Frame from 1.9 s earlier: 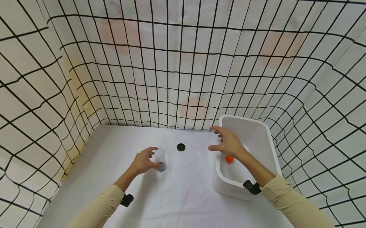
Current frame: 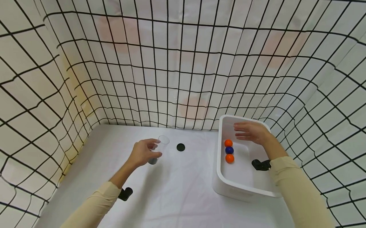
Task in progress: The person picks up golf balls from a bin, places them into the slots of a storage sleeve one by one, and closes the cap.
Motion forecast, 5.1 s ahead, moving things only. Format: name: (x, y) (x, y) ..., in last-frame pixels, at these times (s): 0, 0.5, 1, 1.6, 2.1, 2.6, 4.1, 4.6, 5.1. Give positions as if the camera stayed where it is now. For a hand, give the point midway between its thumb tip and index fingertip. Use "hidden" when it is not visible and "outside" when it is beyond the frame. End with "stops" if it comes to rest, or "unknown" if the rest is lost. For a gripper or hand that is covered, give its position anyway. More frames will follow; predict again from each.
clear plastic tube sleeve: (158, 149) (159, 149) (159, 149) (160, 150) (160, 150) (159, 151) (163, 149) (169, 147) (174, 147)
orange golf ball: (230, 158) (230, 158) (230, 158) (230, 158) (230, 158) (230, 158) (237, 135) (219, 125) (203, 129)
left hand: (163, 148) (164, 148) (164, 149) (164, 149) (163, 149) (162, 150) (168, 148) (173, 146) (179, 145)
right hand: (237, 125) (238, 136) (236, 144) (237, 152) (233, 154) (232, 155) (240, 131) (221, 123) (205, 126)

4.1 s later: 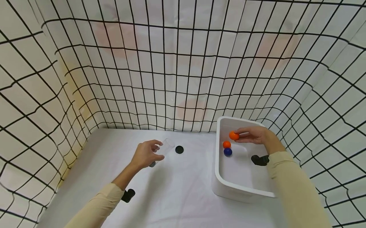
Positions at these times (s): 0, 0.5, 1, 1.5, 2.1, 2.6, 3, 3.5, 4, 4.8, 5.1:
clear plastic tube sleeve: (161, 151) (167, 149) (172, 149) (174, 149) (175, 149) (176, 149) (176, 149) (176, 149) (174, 149) (167, 149) (167, 149)
orange golf ball: (234, 136) (216, 126) (200, 130) (190, 137) (188, 140) (188, 141) (187, 142) (181, 146) hidden hidden hidden
left hand: (166, 151) (171, 149) (177, 147) (180, 148) (181, 149) (182, 149) (181, 149) (181, 149) (179, 149) (172, 148) (172, 148)
right hand: (237, 132) (219, 124) (203, 128) (193, 134) (191, 137) (191, 139) (191, 139) (190, 139) (192, 137) (224, 121) (232, 128)

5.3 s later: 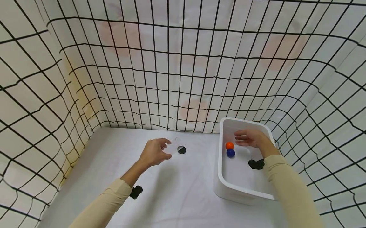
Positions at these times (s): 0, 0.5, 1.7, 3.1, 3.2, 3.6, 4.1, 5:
clear plastic tube sleeve: (169, 150) (168, 150) (168, 151) (169, 152) (170, 152) (173, 152) (175, 152) (177, 152)
blue golf ball: (230, 153) (230, 153) (230, 154) (233, 136) (233, 134) (227, 129) (205, 136) (190, 146)
left hand: (174, 149) (172, 150) (172, 151) (173, 152) (174, 152) (177, 151) (180, 152) (182, 152)
right hand: (236, 133) (236, 143) (232, 152) (235, 132) (235, 130) (229, 126) (207, 132) (191, 143)

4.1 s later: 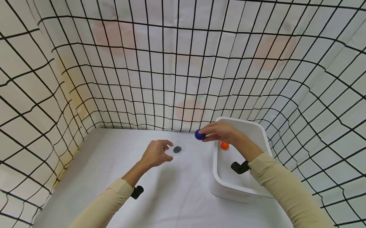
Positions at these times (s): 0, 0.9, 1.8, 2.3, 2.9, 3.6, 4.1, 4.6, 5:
blue golf ball: (200, 135) (185, 145) (182, 147) (172, 152) (168, 153) (167, 154) (166, 154) stops
right hand: (202, 131) (187, 142) (187, 142) (204, 127) (227, 131) (230, 140) (229, 143) (226, 144) (226, 145)

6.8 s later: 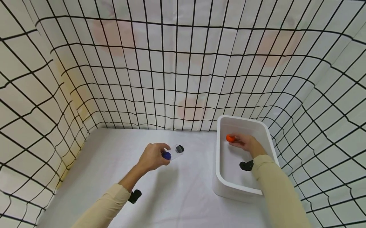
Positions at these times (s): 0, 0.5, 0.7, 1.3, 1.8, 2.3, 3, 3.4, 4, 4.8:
clear plastic tube sleeve: (168, 155) (167, 155) (167, 155) (172, 154) (174, 153) (175, 152) (174, 152) (172, 153) (154, 154) (150, 154)
blue golf ball: (166, 156) (165, 156) (165, 156) (170, 155) (172, 154) (174, 153) (173, 153) (170, 153) (153, 155) (148, 155)
orange golf ball: (230, 138) (232, 132) (230, 130) (209, 130) (193, 139) (188, 146) (185, 148) (179, 150) (161, 151) (156, 151)
left hand: (173, 155) (172, 156) (172, 156) (176, 155) (179, 153) (180, 153) (180, 153) (177, 154) (160, 154) (155, 155)
right hand: (232, 135) (234, 130) (232, 128) (212, 129) (195, 138) (190, 145) (189, 146) (188, 145) (181, 129) (180, 140)

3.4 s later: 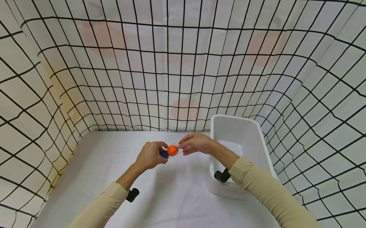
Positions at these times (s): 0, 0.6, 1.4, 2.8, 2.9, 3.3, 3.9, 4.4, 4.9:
clear plastic tube sleeve: (166, 153) (148, 155) (144, 156) (142, 155) (142, 155) (144, 155) (150, 154) (154, 153) (157, 152)
blue golf ball: (164, 154) (147, 156) (142, 156) (141, 156) (142, 156) (144, 157) (149, 155) (153, 154) (156, 153)
orange golf ball: (173, 150) (155, 152) (151, 152) (149, 151) (149, 151) (151, 152) (157, 150) (161, 149) (164, 149)
round black cap: (173, 150) (173, 150) (173, 150) (174, 149) (174, 149) (172, 144) (176, 125) (176, 138) (173, 146)
left hand: (171, 154) (154, 155) (149, 156) (148, 156) unknown
right hand: (182, 145) (174, 130) (174, 141) (176, 150) (176, 150) (174, 144) (177, 125) (178, 138) (177, 143)

